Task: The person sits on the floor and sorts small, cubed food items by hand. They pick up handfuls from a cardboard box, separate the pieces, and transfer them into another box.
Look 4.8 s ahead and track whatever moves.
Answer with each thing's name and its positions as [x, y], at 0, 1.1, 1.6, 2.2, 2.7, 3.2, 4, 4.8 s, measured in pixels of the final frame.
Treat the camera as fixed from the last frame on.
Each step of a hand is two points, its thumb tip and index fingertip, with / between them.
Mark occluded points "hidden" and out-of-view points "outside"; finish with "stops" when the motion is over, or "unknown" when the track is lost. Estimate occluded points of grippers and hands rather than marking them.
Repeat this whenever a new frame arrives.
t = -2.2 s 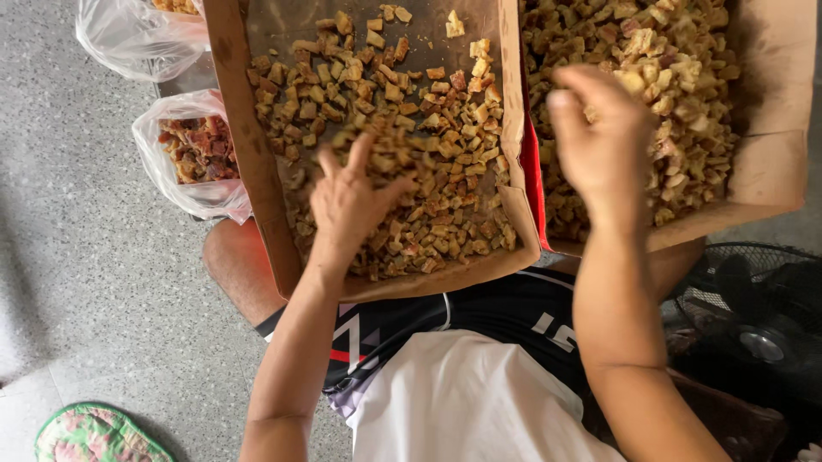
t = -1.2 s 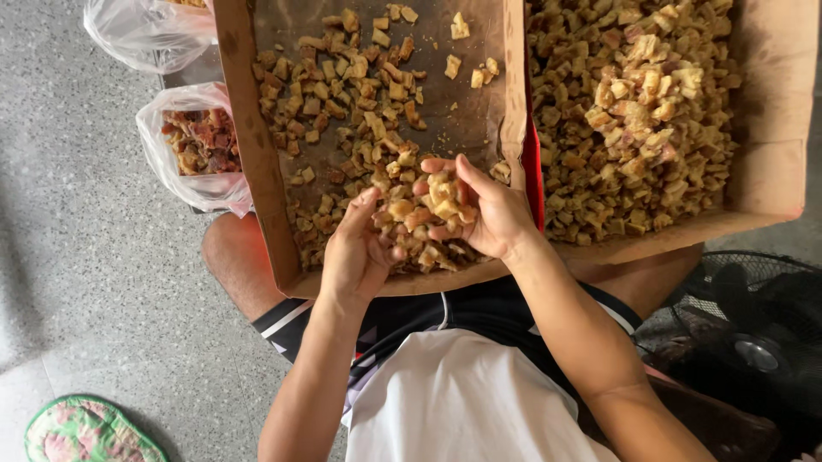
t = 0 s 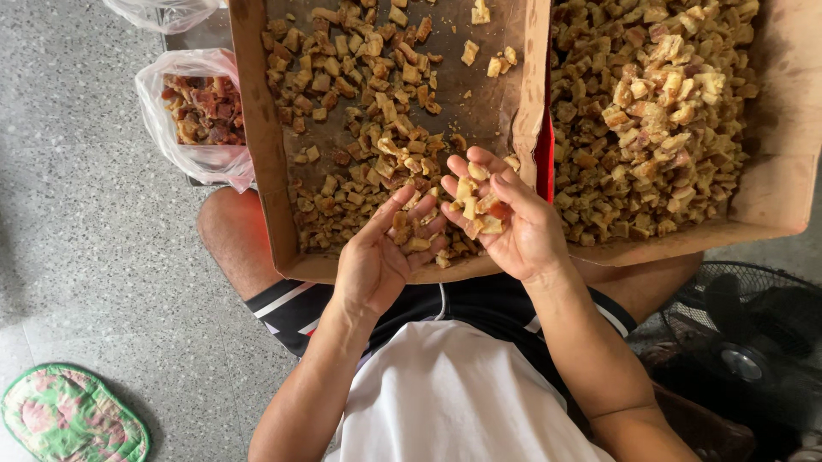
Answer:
handful of golden food cubes: [465, 209] [435, 217] [436, 224] [430, 229] [413, 230] [440, 222] hidden hidden
handful of golden food cubes: hidden hidden hidden hidden hidden hidden [434, 159] [431, 211]
left hand: [388, 204]/[413, 183] [386, 203]/[415, 184] [402, 214]/[414, 182] [369, 196]/[407, 192] [371, 203]/[404, 193] [444, 252]/[460, 233] [439, 194]/[401, 131] [342, 192]/[380, 172]
right hand: [498, 176]/[474, 152] [476, 189]/[466, 148] [493, 198]/[485, 146] [497, 188]/[477, 151] [512, 188]/[504, 148] [467, 180]/[441, 193] [463, 247]/[467, 164] [510, 152]/[438, 163]

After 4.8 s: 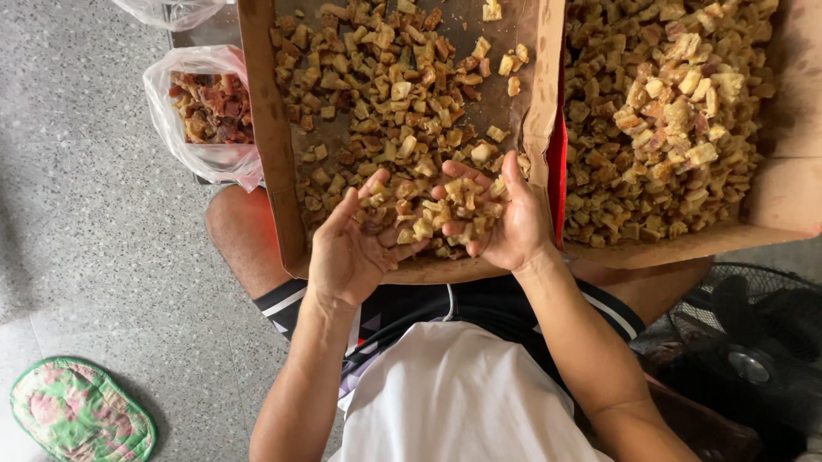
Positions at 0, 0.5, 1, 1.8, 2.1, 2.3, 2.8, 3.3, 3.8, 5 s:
handful of golden food cubes: hidden hidden hidden [426, 205] [415, 218] [435, 219] [457, 220] [449, 218] [451, 221] [439, 238]
left hand: [350, 190]/[388, 169] [361, 203]/[365, 169] [386, 198]/[377, 173] [430, 222]/[408, 174] [391, 194]/[402, 189] [374, 196]/[398, 185] [378, 210]/[403, 193] [368, 218]/[403, 177] [369, 224]/[399, 186] [418, 247]/[421, 233]
right hand: [519, 150]/[446, 161] [466, 193]/[441, 182] [397, 159]/[400, 91] [435, 248]/[439, 186] [416, 245]/[414, 203] [472, 186]/[442, 178] [496, 194]/[464, 176] [505, 190]/[465, 170] [519, 174]/[476, 173] [493, 202]/[444, 201]

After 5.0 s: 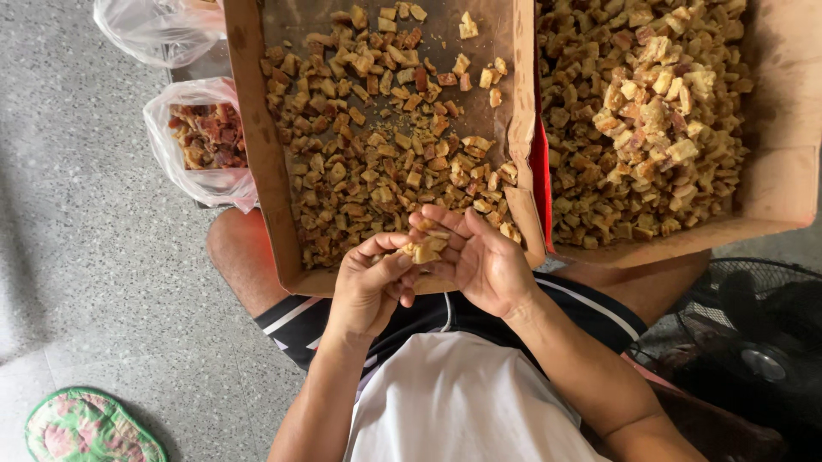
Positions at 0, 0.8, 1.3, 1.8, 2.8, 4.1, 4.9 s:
handful of golden food cubes: [425, 246] [416, 249] [422, 247] [421, 249] [628, 127] hidden hidden
left hand: [404, 255]/[407, 242] [417, 250]/[415, 236] [407, 245]/[416, 232] [397, 239]/[405, 236] [383, 265]/[351, 203] [387, 208]/[387, 195] [384, 212]/[411, 209]
right hand: [476, 209]/[428, 210] [428, 247]/[411, 235] [435, 248]/[420, 245] [436, 238]/[413, 229] [607, 133]/[653, 81] [369, 166]/[375, 138] [404, 232]/[400, 208]

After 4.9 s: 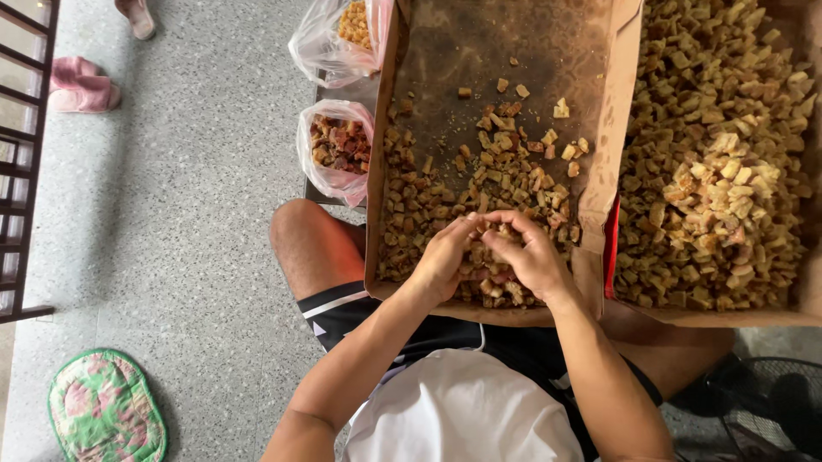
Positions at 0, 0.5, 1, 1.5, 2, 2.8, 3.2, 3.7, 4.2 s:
handful of golden food cubes: [488, 250] [508, 243] [512, 242] [502, 244] [501, 244] [497, 249] [498, 248] [513, 230] [758, 151]
left hand: [471, 217]/[490, 221] [453, 221]/[472, 214] [467, 218]/[486, 214] [478, 212]/[492, 212] [476, 216]/[482, 216] [492, 238]/[495, 227] [483, 235]/[492, 227] [498, 231]/[516, 218] [460, 212]/[453, 193]
right hand: [484, 236]/[481, 218] [555, 209]/[515, 207] [549, 219]/[518, 205] [526, 237]/[509, 216] [524, 231]/[513, 225] [508, 246]/[497, 240] [519, 242]/[504, 237] [535, 204]/[510, 198] [779, 129]/[780, 113]

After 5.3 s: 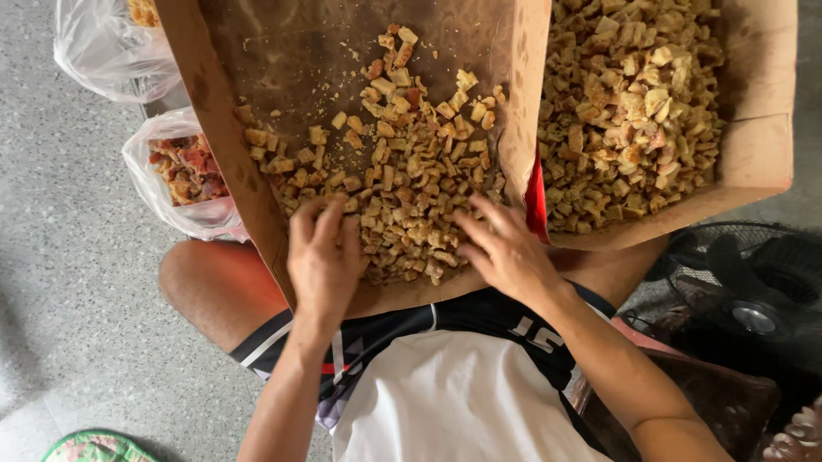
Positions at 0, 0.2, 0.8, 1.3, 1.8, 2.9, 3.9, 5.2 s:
shallow cardboard box with dark greasy bottom: [372, 128] [376, 135] [379, 126] [391, 189] stops
handful of golden food cubes: hidden hidden hidden hidden [425, 216] [447, 229] [438, 226] [426, 251]
left hand: [350, 219]/[339, 197] [290, 203]/[277, 162] [258, 99]/[237, 33] [416, 257]/[373, 200] [377, 204]/[395, 187] [351, 232]/[398, 202] [404, 237]/[412, 223] [434, 260]/[426, 243]
right hand: [459, 249]/[459, 207] [476, 184]/[485, 146] [459, 58]/outside [453, 272]/[465, 180] [457, 188]/[428, 177] [506, 183]/[460, 169] [468, 216]/[435, 212] [443, 242]/[436, 239]

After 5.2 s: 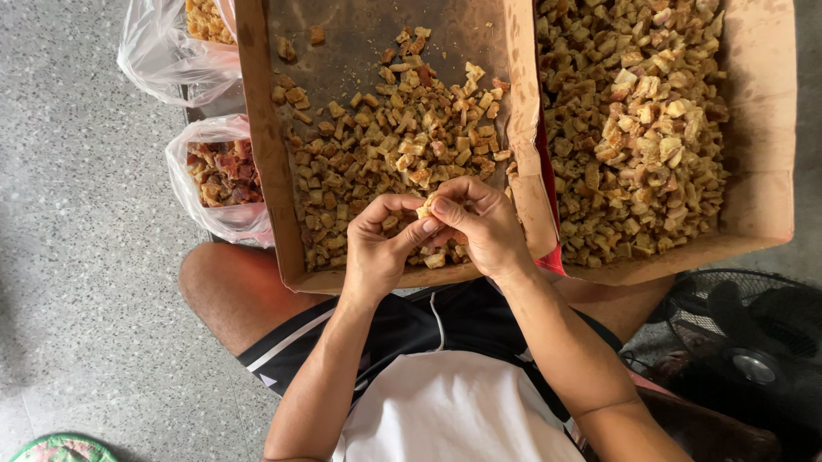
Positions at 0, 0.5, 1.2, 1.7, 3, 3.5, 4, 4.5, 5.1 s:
handful of golden food cubes: [426, 212] [437, 194] [418, 212] [402, 216] hidden hidden hidden hidden hidden
few golden food cubes: hidden hidden hidden hidden hidden [461, 146] [467, 153] [445, 209] [675, 132]
left hand: [433, 221]/[427, 206] [371, 191]/[386, 172] [325, 199]/[379, 160] [368, 222]/[379, 169] [399, 241]/[384, 245] [394, 227]/[406, 208] [476, 232]/[470, 218] [453, 215]/[449, 187] [434, 245]/[433, 212]
right hand: [442, 203]/[437, 203] [477, 161]/[440, 162] [469, 231]/[451, 164] [482, 220]/[486, 140] [461, 245]/[476, 238] [459, 157]/[462, 142] [456, 157]/[460, 151] [468, 198]/[434, 206] [695, 129]/[708, 117]

